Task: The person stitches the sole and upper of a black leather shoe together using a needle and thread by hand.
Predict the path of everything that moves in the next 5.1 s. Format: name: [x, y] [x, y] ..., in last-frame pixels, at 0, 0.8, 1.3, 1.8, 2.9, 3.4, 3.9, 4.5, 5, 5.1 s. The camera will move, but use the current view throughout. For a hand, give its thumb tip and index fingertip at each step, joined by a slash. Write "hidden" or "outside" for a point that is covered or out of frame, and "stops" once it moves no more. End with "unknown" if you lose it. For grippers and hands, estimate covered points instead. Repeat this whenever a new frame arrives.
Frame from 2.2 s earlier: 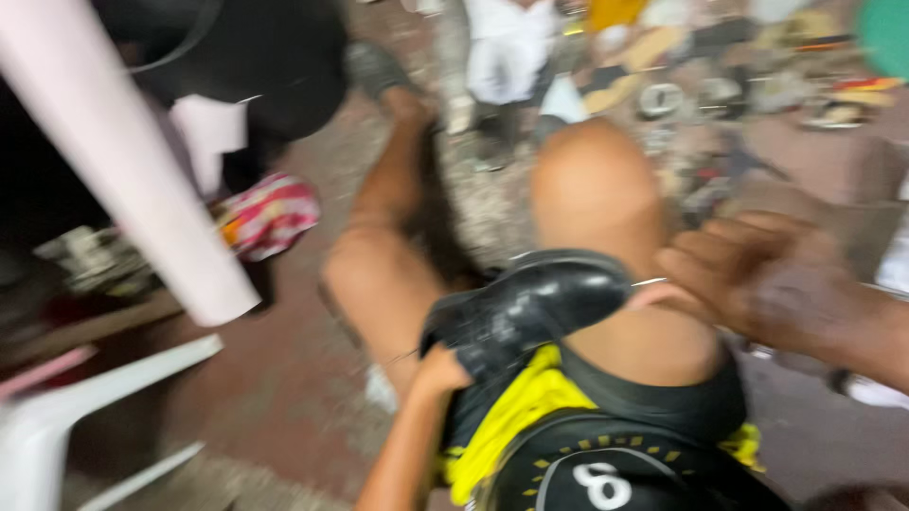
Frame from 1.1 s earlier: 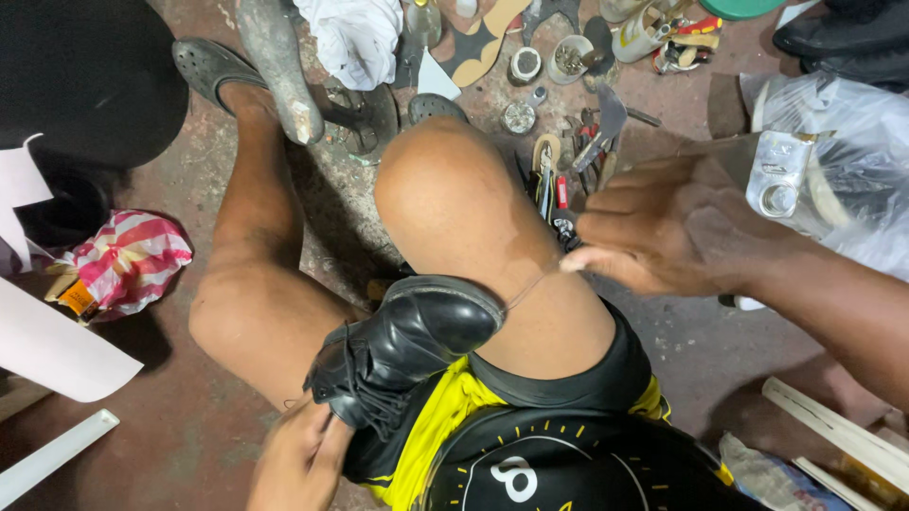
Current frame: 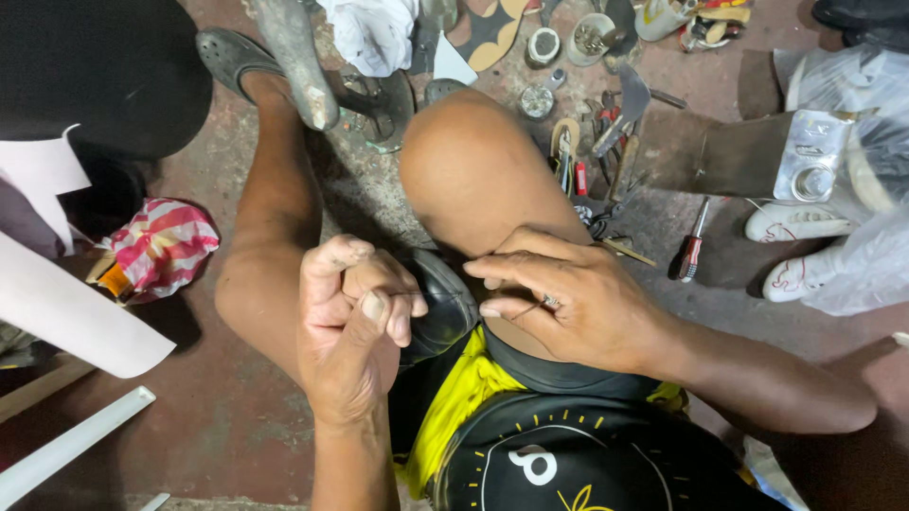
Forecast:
black leather lace-up shoe: [433, 309] [390, 305] [399, 325] [402, 325] [393, 327] [427, 327] [419, 337] [433, 336] stops
wooden-handled stitching awl: [550, 301] [573, 297] [587, 294] [701, 189] hidden [626, 283] [578, 270] [598, 264] [590, 260] [590, 258]
black stitching thread: [421, 356] [572, 308] [503, 312] [565, 258] [534, 256] [568, 279] [571, 264] [569, 261] [570, 253] [569, 250]
left hand: [377, 299]/[361, 248] [486, 317]/[498, 245] [554, 336]/[508, 209] [563, 342]/[515, 216] [555, 331]/[514, 208] [315, 379]/[272, 340] [397, 398]/[354, 385] [345, 401]/[336, 394] [443, 398]/[409, 360] [431, 396]/[435, 381]
right hand: [492, 313]/[474, 271] [663, 318]/[641, 323] [522, 323]/[535, 297] [632, 151]/[655, 167] [639, 254]/[619, 210] [611, 308]/[593, 230] [527, 310]/[527, 224] [542, 293]/[548, 218] [538, 283]/[547, 217] [536, 282]/[544, 213]

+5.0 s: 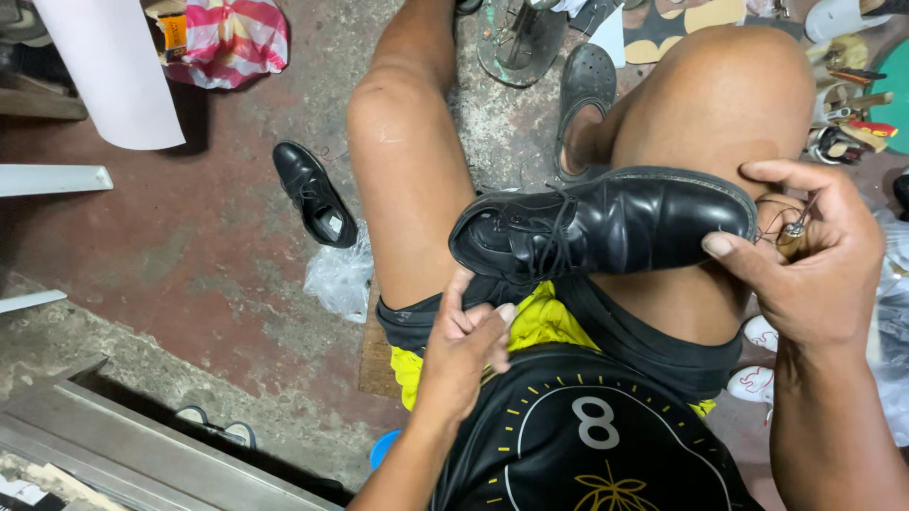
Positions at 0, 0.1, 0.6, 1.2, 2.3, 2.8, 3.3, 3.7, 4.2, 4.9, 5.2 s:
black leather lace-up shoe: [602, 227] [604, 225] [598, 230] [593, 227] [545, 238] [569, 229] [576, 229] [626, 214] [569, 229] [619, 217] [650, 210]
wooden-handled stitching awl: [791, 234] [796, 231] [789, 237] [772, 243] hidden [766, 251] [757, 253] [754, 253] [747, 243] [765, 237] [881, 269]
black stitching thread: [770, 220] [775, 216] [773, 214] [379, 276] [666, 260] [625, 274] [646, 282] [654, 282] [661, 273] [431, 225] [699, 211]
left hand: [509, 314]/[476, 267] [492, 308]/[495, 297] [447, 245]/[454, 237] [321, 264]/[316, 264] [500, 251]/[497, 241] [487, 254]/[478, 232] [487, 259]/[486, 229] [413, 252]/[420, 275] [458, 264]/[452, 260] [510, 266]/[489, 226] [730, 292]/[742, 183]
right hand: [711, 237]/[761, 178] [713, 234]/[764, 172] [696, 241]/[743, 174] [687, 251]/[733, 189] [716, 333]/[766, 191] [677, 272]/[723, 189] [674, 269]/[710, 194] [669, 266]/[703, 196] [661, 260]/[698, 192] [680, 281]/[719, 219] [890, 263]/[852, 282]

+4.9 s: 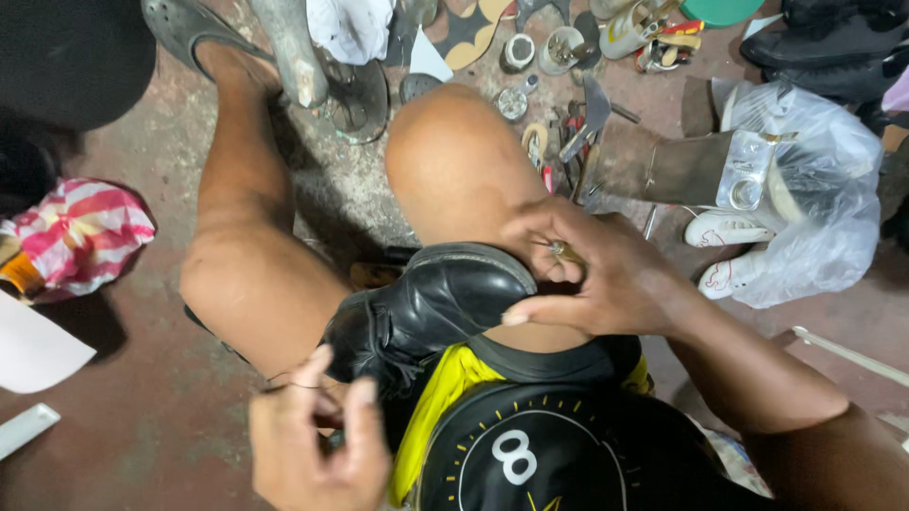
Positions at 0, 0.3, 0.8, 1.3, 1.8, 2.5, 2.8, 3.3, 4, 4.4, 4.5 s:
black leather lace-up shoe: [426, 309] [418, 317] [420, 317] [427, 315] [479, 307] [479, 311] [470, 308] [451, 305] [413, 310] [450, 311] [432, 328]
wooden-handled stitching awl: [562, 253] [616, 279] [580, 259] [547, 240] [545, 273] [543, 313] [538, 313] [550, 293] [551, 300] stops
black stitching thread: [291, 383] [487, 272] [518, 307] [505, 230] [560, 280] [548, 235] [548, 235] [548, 235] [548, 235] [548, 235] [533, 247]
left hand: [372, 386]/[332, 367] [549, 322]/[494, 246] [467, 365]/[445, 317] [234, 426]/[176, 428] [540, 322]/[502, 247] [544, 333]/[504, 264] [542, 330]/[500, 264] [540, 318]/[518, 250] [529, 311]/[502, 246] [454, 350]/[398, 300] [307, 378]/[251, 347]
right hand: [519, 320]/[521, 255] [611, 278]/[606, 293] [478, 285]/[512, 282] [506, 248]/[527, 258] [776, 117]/[752, 139] [582, 316]/[548, 299] [579, 321]/[544, 300] [606, 315]/[568, 285] [571, 295]/[539, 279] [561, 310]/[556, 298] [575, 321]/[552, 277]

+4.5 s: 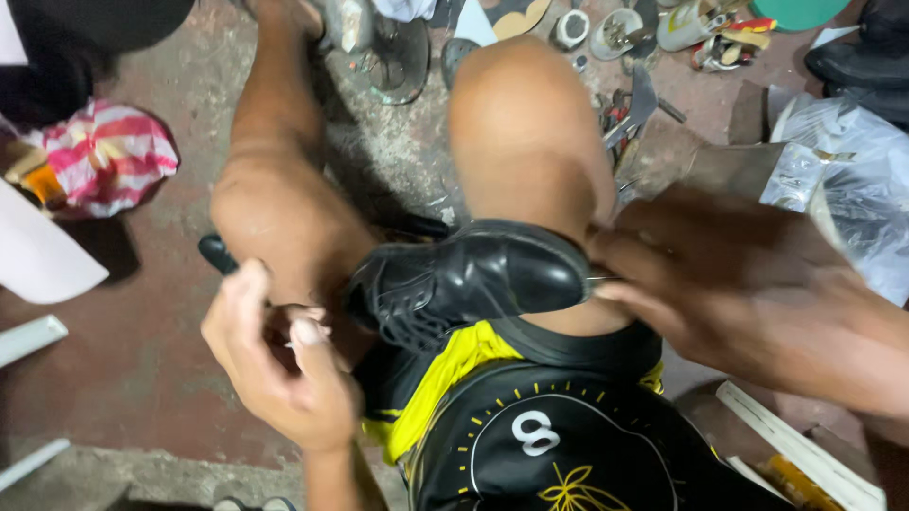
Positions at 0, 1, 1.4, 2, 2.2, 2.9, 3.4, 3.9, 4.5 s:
black leather lace-up shoe: [466, 281] [485, 279] [498, 282] [524, 264] [530, 256] [469, 284] [452, 302] [445, 304] [439, 305]
wooden-handled stitching awl: [601, 281] [727, 268] [727, 268] [727, 268] [727, 268] [727, 268] [641, 258] hidden hidden
black stitching thread: [580, 219] [417, 303] [361, 333] [317, 321] [329, 300] [606, 245] hidden hidden hidden
left hand: [325, 308]/[275, 263] [383, 347]/[317, 322] [292, 308]/[293, 306] [468, 314]/[451, 296] [434, 335]/[424, 327] [431, 355]/[433, 320] [426, 367]/[438, 324] [424, 372]/[436, 335] [420, 367]/[435, 333]
right hand: [622, 301]/[609, 250] [496, 349]/[465, 344] [511, 331]/[497, 337] [522, 329]/[528, 324] [518, 327]/[524, 324] [458, 403]/[452, 388] [647, 304]/[618, 248] [666, 330]/[592, 280] [607, 318]/[565, 286]

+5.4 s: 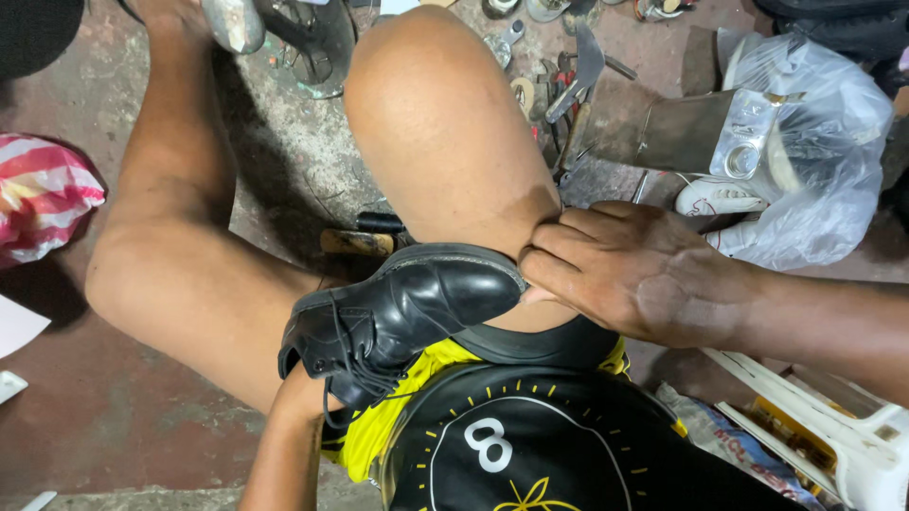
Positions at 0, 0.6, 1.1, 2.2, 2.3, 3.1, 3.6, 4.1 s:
black leather lace-up shoe: [403, 312] [391, 313] [398, 316] [401, 312] [408, 308] [409, 303] [425, 295] [430, 307]
wooden-handled stitching awl: hidden hidden [577, 260] [652, 242] [653, 241] [636, 274] [649, 258] [648, 275]
black stitching thread: hidden hidden [554, 259] [582, 267] [586, 266] [566, 286] [562, 289] [548, 307]
left hand: [379, 374]/[383, 330] [375, 376]/[380, 331] [374, 374]/[378, 324] [568, 277]/[561, 261] [570, 277]/[566, 260] [543, 289]/[542, 276] [547, 305]/[576, 252] [596, 337]/[585, 207]
right hand: [545, 303]/[536, 267] [557, 298]/[544, 265] [573, 299]/[636, 238] [593, 288]/[658, 239] [590, 288]/[658, 240] [542, 355]/[547, 243] [584, 296]/[592, 289] [566, 317]/[565, 300]

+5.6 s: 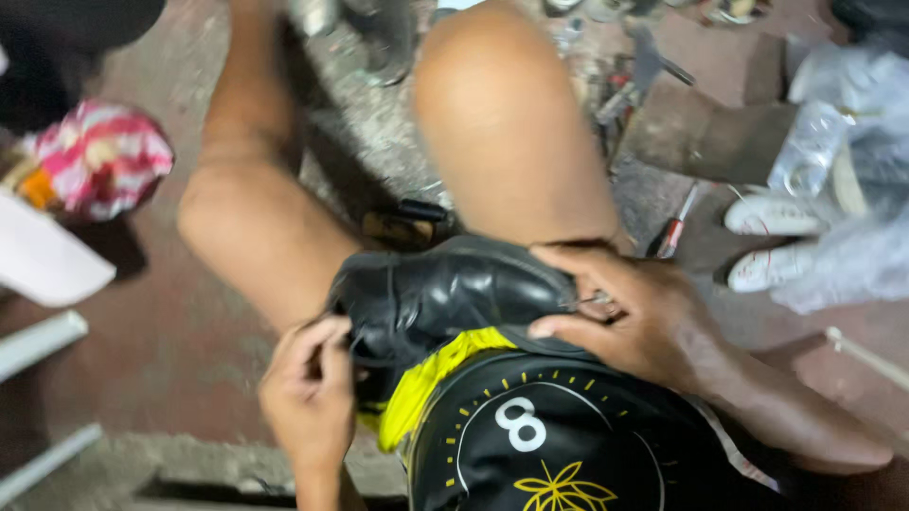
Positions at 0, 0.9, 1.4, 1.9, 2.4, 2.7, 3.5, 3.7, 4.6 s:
black leather lace-up shoe: [447, 295] [446, 286] [444, 280] [454, 274] [466, 269] [472, 275] [467, 277] [467, 270] [441, 272]
wooden-handled stitching awl: [602, 301] [604, 237] [590, 229] [600, 233] [612, 234] [616, 245] [610, 245] [609, 243] [675, 266]
black stitching thread: hidden [329, 368] [316, 359] [315, 356] [313, 350] [333, 357] [319, 362] [311, 374] [588, 230]
left hand: [333, 340]/[336, 323] [284, 391]/[279, 431] [268, 390]/[264, 376] [379, 333]/[374, 333] [282, 392]/[277, 381] [398, 361]/[362, 342] [414, 341]/[416, 322] [383, 324]/[382, 327] [374, 326]/[364, 340]
right hand: [538, 335]/[540, 252] [542, 270]/[530, 208] [536, 262]/[525, 198] [544, 264]/[538, 200] [557, 264]/[550, 198] [553, 264]/[552, 203] [558, 268]/[554, 204] [555, 274]/[552, 203] [617, 320]/[614, 188]

